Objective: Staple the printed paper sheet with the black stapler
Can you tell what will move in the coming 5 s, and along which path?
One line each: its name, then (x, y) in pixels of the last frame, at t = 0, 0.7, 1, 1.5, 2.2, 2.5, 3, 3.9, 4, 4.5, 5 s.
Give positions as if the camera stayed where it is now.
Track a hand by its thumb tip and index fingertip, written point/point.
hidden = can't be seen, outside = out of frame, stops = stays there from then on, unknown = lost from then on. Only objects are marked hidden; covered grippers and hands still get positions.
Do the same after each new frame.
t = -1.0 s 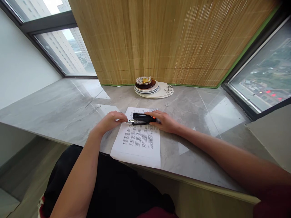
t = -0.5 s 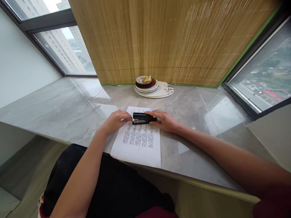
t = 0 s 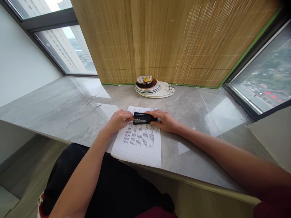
black stapler: (143, 118) (145, 118) (145, 118) (150, 116) (157, 109) (158, 109) (158, 109) (155, 115) (155, 115) (153, 116) (152, 119)
printed paper sheet: (138, 138) (138, 138) (138, 138) (141, 135) (139, 137) (139, 138) (131, 135) (129, 133) stops
left hand: (132, 118)/(132, 121) (133, 118)/(133, 116) (134, 117)/(132, 115) (133, 119)/(135, 114) (132, 121)/(134, 116) (136, 124)/(139, 115) (140, 129)/(144, 117) (139, 126)/(143, 120) (139, 126)/(144, 120) (138, 129)/(146, 126) (137, 128)/(147, 126)
right hand: (151, 122)/(145, 113) (151, 122)/(146, 113) (149, 124)/(144, 112) (155, 118)/(151, 111) (160, 112)/(159, 106) (161, 110)/(159, 105) (163, 109)/(159, 105) (160, 113)/(154, 110) (159, 113)/(154, 111) (155, 118)/(148, 111) (156, 119)/(144, 116)

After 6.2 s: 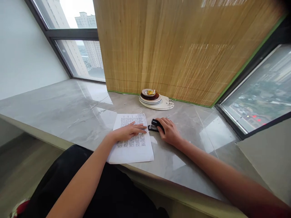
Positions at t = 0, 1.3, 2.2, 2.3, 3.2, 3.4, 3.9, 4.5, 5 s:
black stapler: (156, 126) (163, 131) (122, 123) (123, 124) (141, 127) (141, 124) stops
printed paper sheet: (131, 139) (162, 149) (122, 138) (122, 140) (141, 146) stops
left hand: (138, 134)/(149, 134) (116, 113)/(120, 113) (99, 107)/(103, 106) (100, 107)/(104, 106) (129, 131)/(131, 123) (129, 130)/(131, 123) (130, 130)/(132, 124) (131, 130)/(132, 125) (131, 130)/(131, 126)
right hand: (159, 127)/(155, 121) (169, 119)/(166, 119) (120, 121)/(114, 119) (120, 123)/(114, 122) (143, 132)/(142, 126) (146, 126)/(143, 121) (153, 118)/(150, 121) (153, 121)/(159, 126) (153, 120)/(158, 127)

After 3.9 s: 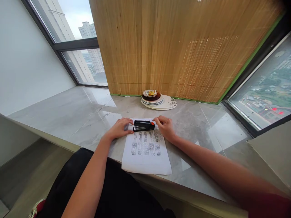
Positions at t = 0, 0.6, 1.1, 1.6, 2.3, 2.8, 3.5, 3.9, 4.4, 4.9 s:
black stapler: (144, 126) (143, 126) (143, 126) (143, 126) (143, 126) (143, 127) (144, 127) (144, 127) (148, 121) (146, 124)
strip of staples: hidden hidden hidden hidden hidden hidden hidden hidden (135, 119) (129, 125)
left hand: (133, 132)/(134, 125) (134, 132)/(135, 127) (134, 132)/(134, 128) (134, 132)/(133, 128) (134, 130)/(134, 122) (132, 126)/(134, 124) (131, 126)/(135, 123) (130, 125)/(135, 122) (127, 121)/(130, 117) (129, 122)/(130, 115)
right hand: (155, 119)/(152, 123) (155, 122)/(162, 127) (155, 122)/(160, 128) (154, 121)/(158, 128) (146, 128)/(145, 124) (149, 132)/(144, 132) (148, 134)/(144, 136) (148, 135)/(144, 137) (149, 125)/(151, 122) (148, 127)/(149, 124)

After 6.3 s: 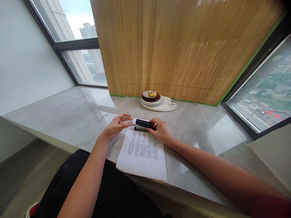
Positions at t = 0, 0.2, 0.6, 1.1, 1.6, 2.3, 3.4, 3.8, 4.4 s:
strip of staples: (130, 122) (130, 122) (138, 137) hidden hidden hidden hidden hidden hidden
left hand: (130, 124)/(129, 116) (130, 126)/(130, 116) (138, 141)/(137, 131) (132, 122)/(132, 119) (128, 116)/(132, 114) (120, 122)/(123, 122) (125, 117)/(124, 118) (128, 119)/(125, 119) (135, 125)/(135, 124)
right hand: (147, 128)/(149, 125) (147, 128)/(149, 125) (141, 143)/(140, 135) (155, 123)/(151, 123) (166, 119)/(163, 120) (159, 118)/(158, 119) (147, 129)/(147, 125) stops

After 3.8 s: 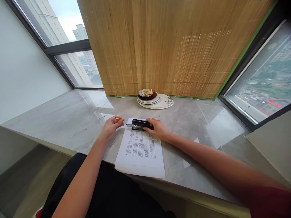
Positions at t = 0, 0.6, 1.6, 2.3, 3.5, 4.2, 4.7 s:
black stapler: (142, 125) (142, 125) (142, 125) (143, 124) (153, 119) (171, 133) (165, 136)
left hand: (124, 120)/(122, 120) (132, 125)/(132, 124) (126, 125)/(127, 124) (131, 128)/(131, 124) (134, 132)/(136, 124) (150, 154)/(159, 142) (151, 156)/(160, 143)
right hand: (145, 128)/(144, 125) (145, 128)/(144, 124) (145, 128)/(144, 124) (145, 128)/(143, 123) (156, 120)/(155, 115) (174, 135)/(171, 128) (170, 138)/(160, 130)

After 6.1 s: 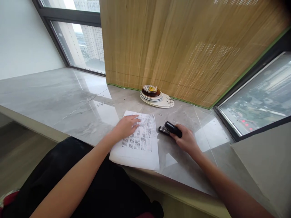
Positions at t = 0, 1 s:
black stapler: (170, 130) (160, 133)
printed paper sheet: (137, 140) (162, 154)
left hand: (138, 126)/(141, 123) (119, 111)/(122, 110)
right hand: (172, 133)/(172, 130) (164, 125)/(163, 126)

